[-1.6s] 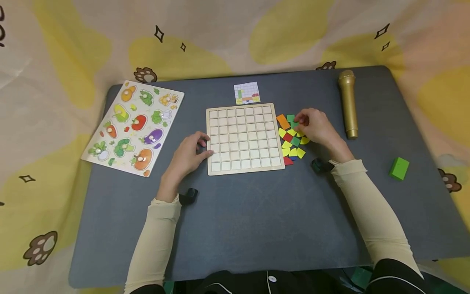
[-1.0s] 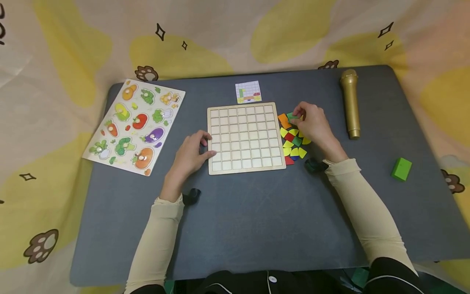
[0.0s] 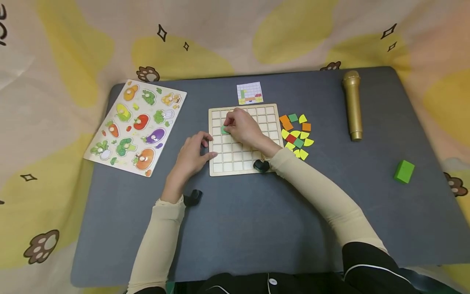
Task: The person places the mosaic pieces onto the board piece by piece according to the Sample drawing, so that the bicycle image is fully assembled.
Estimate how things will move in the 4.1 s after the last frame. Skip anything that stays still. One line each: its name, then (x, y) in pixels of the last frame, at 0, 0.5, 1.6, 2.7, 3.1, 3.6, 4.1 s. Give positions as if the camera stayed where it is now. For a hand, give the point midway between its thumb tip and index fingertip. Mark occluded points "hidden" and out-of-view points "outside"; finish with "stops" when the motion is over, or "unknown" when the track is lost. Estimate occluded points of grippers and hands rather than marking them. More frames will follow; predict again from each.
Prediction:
green square tile: (293, 118) (293, 118) (293, 117) (254, 120) (227, 135) stops
right hand: (222, 129) (229, 129) (292, 117) (253, 118) (226, 133) (223, 138) (246, 137)

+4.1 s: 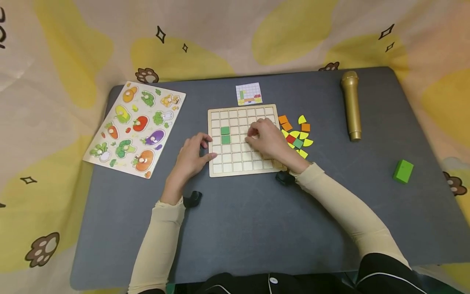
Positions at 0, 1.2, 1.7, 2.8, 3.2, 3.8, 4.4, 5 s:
green square tile: (298, 144) (297, 143) (287, 137) (225, 148) stops
right hand: (246, 138) (298, 145) (286, 138) (223, 147) (225, 148) (243, 146) (275, 135) (281, 132)

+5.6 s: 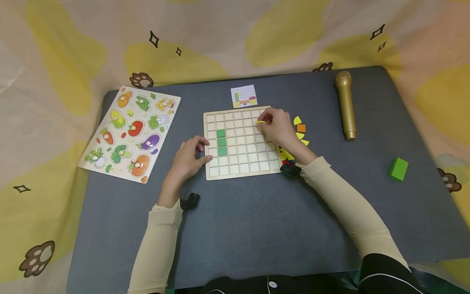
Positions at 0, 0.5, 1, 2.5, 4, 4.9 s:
yellow quarter-circle tile: (260, 123) (232, 130) stops
yellow quarter-circle tile: (285, 148) (285, 148) (285, 148) (285, 148) (277, 140) (217, 155)
right hand: (256, 122) (230, 130) (227, 131) (281, 140) (272, 141) (215, 154)

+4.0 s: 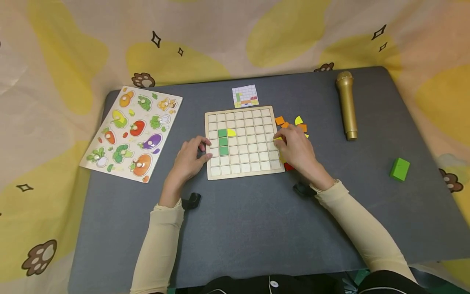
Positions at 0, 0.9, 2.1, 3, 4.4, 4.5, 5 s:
yellow quarter-circle tile: (278, 140) (218, 155) (215, 162) stops
yellow quarter-circle tile: (294, 135) (294, 135) (294, 135) (296, 135) (238, 148) (233, 151) (223, 161)
right hand: (273, 141) (216, 154) (235, 142) (294, 137) (237, 149) (231, 152) (221, 160)

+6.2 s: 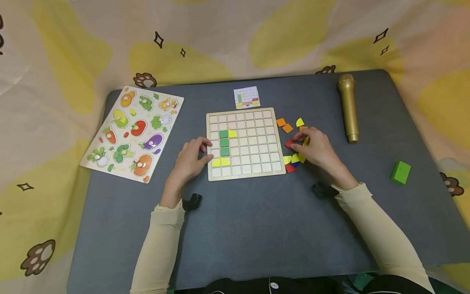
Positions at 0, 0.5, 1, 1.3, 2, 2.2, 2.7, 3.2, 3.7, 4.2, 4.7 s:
yellow quarter-circle tile: (306, 146) (306, 146) (297, 142) (274, 142) (216, 168) stops
yellow quarter-circle tile: (295, 158) (295, 158) (295, 158) (295, 158) (295, 158) (295, 158) (295, 158) (295, 158) (295, 157) (292, 157) (272, 147)
right hand: (290, 143) (303, 147) (291, 144) (268, 144) (213, 169) (213, 170) (221, 167) (265, 156) (293, 156) (291, 157) (266, 151)

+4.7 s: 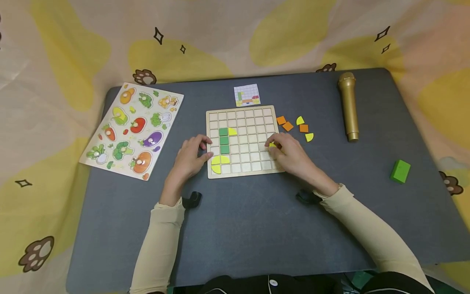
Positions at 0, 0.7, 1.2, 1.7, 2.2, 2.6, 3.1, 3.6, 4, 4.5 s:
yellow quarter-circle tile: (272, 145) (226, 166) stops
orange square tile: (304, 128) (304, 128) (304, 128) (304, 128) (304, 128) (304, 128) (304, 128) (293, 128) (254, 145) (234, 157)
right hand: (266, 149) (222, 166) (223, 166) (236, 157) (276, 142) (302, 138) (302, 130) (290, 129) (254, 142) (232, 155)

